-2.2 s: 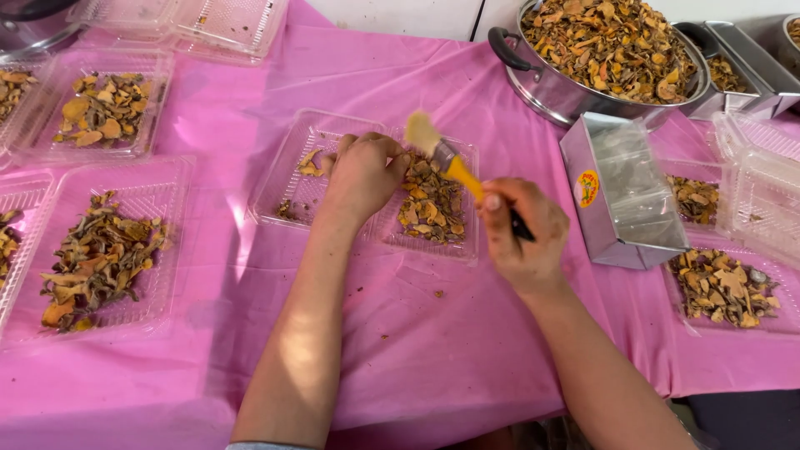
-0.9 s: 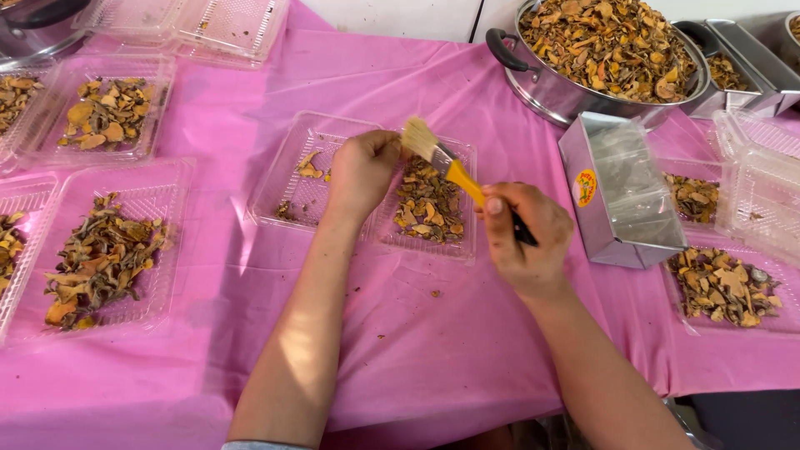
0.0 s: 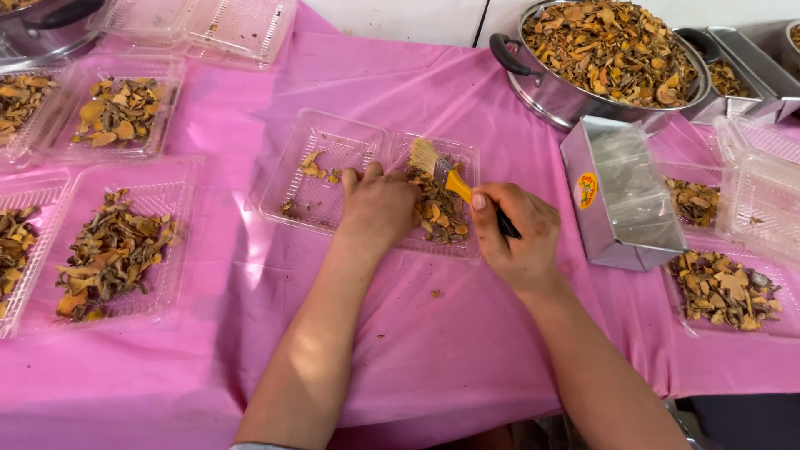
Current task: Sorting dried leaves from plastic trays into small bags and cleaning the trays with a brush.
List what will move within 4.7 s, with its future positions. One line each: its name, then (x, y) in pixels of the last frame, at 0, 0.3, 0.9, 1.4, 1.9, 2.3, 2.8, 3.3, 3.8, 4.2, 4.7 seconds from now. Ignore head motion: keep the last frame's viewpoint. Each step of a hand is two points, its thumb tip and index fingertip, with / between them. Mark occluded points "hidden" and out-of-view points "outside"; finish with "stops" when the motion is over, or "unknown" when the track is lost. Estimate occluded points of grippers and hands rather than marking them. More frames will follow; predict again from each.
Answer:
small yellow dried slice: hidden hidden hidden hidden hidden hidden hidden hidden hidden (402, 147) (357, 133)
left hand: (410, 214)/(412, 212) (414, 190)/(408, 193) (398, 159)/(401, 158) (411, 204)/(408, 179) (409, 188)/(411, 183) (403, 172)/(409, 163) (397, 171)/(402, 158) (348, 168)/(348, 152) (409, 203)/(411, 206) (409, 159)/(412, 153) (356, 141)/(357, 144)
right hand: (481, 191)/(472, 202) (487, 193)/(478, 201) (473, 204)/(468, 213) (492, 187)/(485, 199) (495, 193)/(487, 201) (481, 201)/(476, 207) (477, 197)/(473, 209) (482, 192)/(477, 202) (486, 191)/(480, 200) (476, 206)/(473, 217) (480, 193)/(478, 202)

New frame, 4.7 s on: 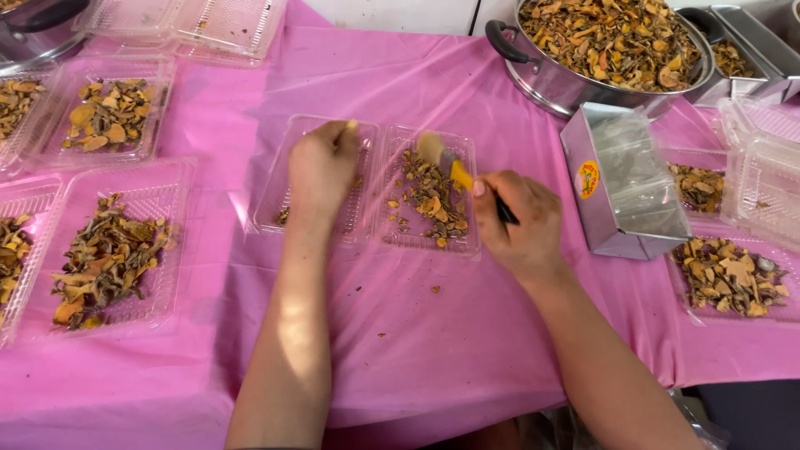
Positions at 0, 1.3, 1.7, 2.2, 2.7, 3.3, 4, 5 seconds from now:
yellow-handled paintbrush: (464, 176) (460, 185) (450, 188) (472, 171) (457, 177) (457, 214) (456, 200) (472, 161)
pinch of brown dried pieces: hidden hidden hidden hidden hidden (413, 154) (395, 138) hidden
left hand: (352, 134)/(353, 138) (398, 160)/(397, 133) (402, 159)/(401, 130) (346, 147)/(340, 137) (403, 186)/(402, 186) (406, 167)/(408, 159) (389, 147)/(399, 139) (404, 169)/(401, 163)
right hand: (478, 185)/(477, 193) (481, 192)/(476, 203) (476, 196)/(473, 204) (486, 175)/(486, 186) (467, 184)/(467, 191) (473, 200)/(479, 221) (483, 195)/(481, 212) (498, 172)/(485, 174)

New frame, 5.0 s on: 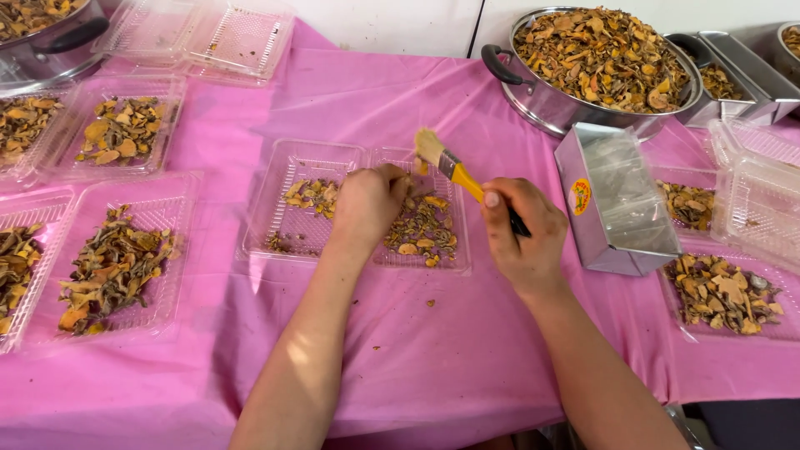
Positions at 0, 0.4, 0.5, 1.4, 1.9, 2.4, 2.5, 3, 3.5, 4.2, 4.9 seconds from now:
yellow-handled paintbrush: (468, 181) (455, 189) (442, 200) (440, 202) (454, 203) (461, 189) (477, 174) (499, 143) (431, 203) (436, 196) (435, 190)
curled brown dried piece: hidden hidden hidden (388, 162) (370, 151) hidden hidden hidden hidden hidden hidden
left hand: (404, 187)/(401, 181) (395, 174)/(396, 173) (395, 170)/(399, 167) (390, 171)/(393, 169) (366, 153)/(374, 152) (408, 203)/(403, 186) (422, 214)/(416, 197) (397, 183)/(384, 182) (377, 174)/(376, 174) (369, 206)/(366, 188) (373, 170)/(382, 167)
right hand: (492, 192)/(480, 193) (478, 205)/(471, 208) (471, 209)/(464, 213) (465, 213)/(460, 220) (480, 206)/(473, 211) (471, 188)/(473, 188) (486, 180)/(485, 182) (499, 173)/(494, 161) (439, 223)/(435, 215) (445, 213)/(443, 195) (451, 217)/(445, 205)

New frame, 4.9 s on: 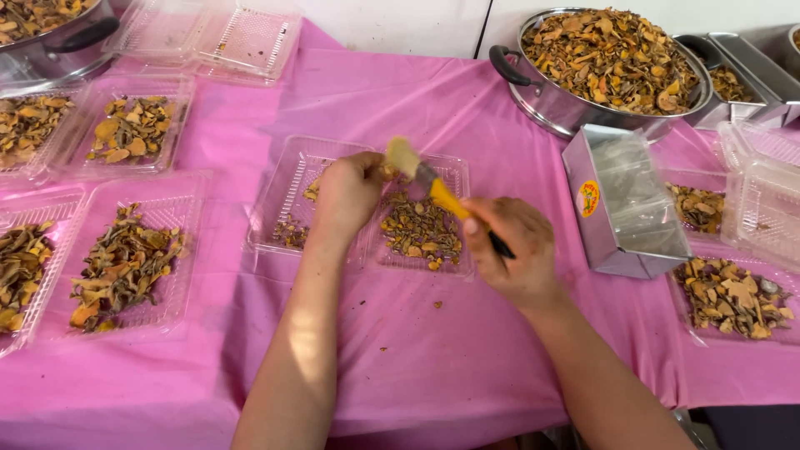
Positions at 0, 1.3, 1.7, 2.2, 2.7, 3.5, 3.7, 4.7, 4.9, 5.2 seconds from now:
yellow-handled paintbrush: (445, 196) (456, 196) (453, 195) (448, 198) (459, 202) (457, 205) (468, 197) (457, 236) (471, 199) (468, 206)
pinch of brown dried pieces: (385, 169) (387, 165) (340, 174) hidden hidden hidden hidden hidden hidden hidden
pinch of brown dried pieces: hidden hidden hidden hidden hidden hidden hidden (406, 170) (402, 170) (366, 155)
left hand: (381, 175)/(390, 172) (390, 179)/(397, 157) (334, 178)/(341, 167) (397, 204)/(397, 201) (397, 179)/(400, 169) (436, 229)/(421, 183) (431, 225)/(419, 202) (401, 168)/(409, 162) (403, 168)/(408, 163) (367, 159)/(368, 155)
right hand: (461, 223)/(454, 211) (476, 211)/(467, 203) (467, 209)/(460, 205) (462, 214)/(457, 203) (478, 218)/(469, 211) (469, 208)/(460, 205) (479, 201)/(472, 198) (478, 232)/(472, 233) (491, 225)/(484, 221) (492, 218)/(485, 219)

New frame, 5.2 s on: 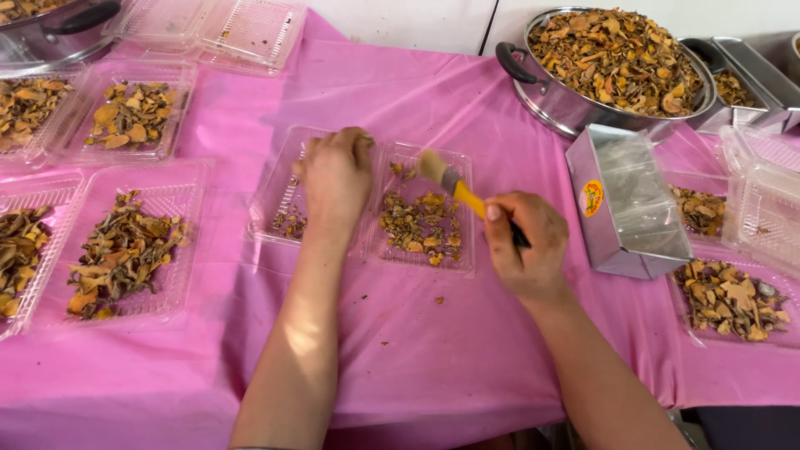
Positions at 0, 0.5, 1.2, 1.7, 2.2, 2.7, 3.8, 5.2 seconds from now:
yellow-handled paintbrush: (469, 196) (465, 202) (465, 204) (451, 204) (463, 199) (456, 207) (452, 200) (441, 188)
left hand: (367, 147)/(368, 143) (389, 207)/(388, 201) (399, 186)/(398, 180) (404, 185)/(402, 174) (396, 182)/(395, 170) (391, 175)/(389, 166) (406, 182)/(409, 182) (429, 238)/(409, 205)
right hand: (492, 208)/(486, 209) (480, 195)/(480, 209) (490, 204)/(482, 216) (483, 208)/(477, 217) (481, 195)/(480, 208) (478, 208)/(473, 217) (480, 210)/(474, 216) (449, 210)/(450, 189)

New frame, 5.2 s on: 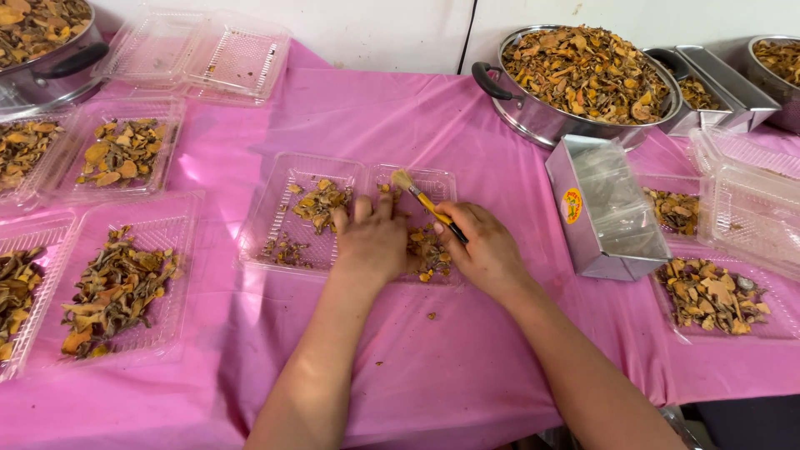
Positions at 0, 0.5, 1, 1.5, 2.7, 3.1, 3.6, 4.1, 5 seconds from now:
yellow-handled paintbrush: (429, 205) (438, 202) (432, 212) (445, 206) (432, 203) (432, 206) (449, 200) (440, 213) (438, 198)
left hand: (420, 254)/(399, 222) (406, 215)/(411, 213) (385, 193)/(386, 195) (388, 186)/(391, 180) (392, 214)/(397, 215) (397, 215)/(402, 214) (397, 208)/(395, 207) (384, 193)/(384, 185) (341, 177)/(340, 171)
right hand: (438, 226)/(437, 205) (447, 219)/(446, 205) (450, 221)/(451, 217) (463, 215)/(460, 214) (441, 226)/(440, 209) (443, 225)/(442, 209) (463, 220)/(461, 211) (467, 226)/(459, 226) (451, 214)/(448, 208)

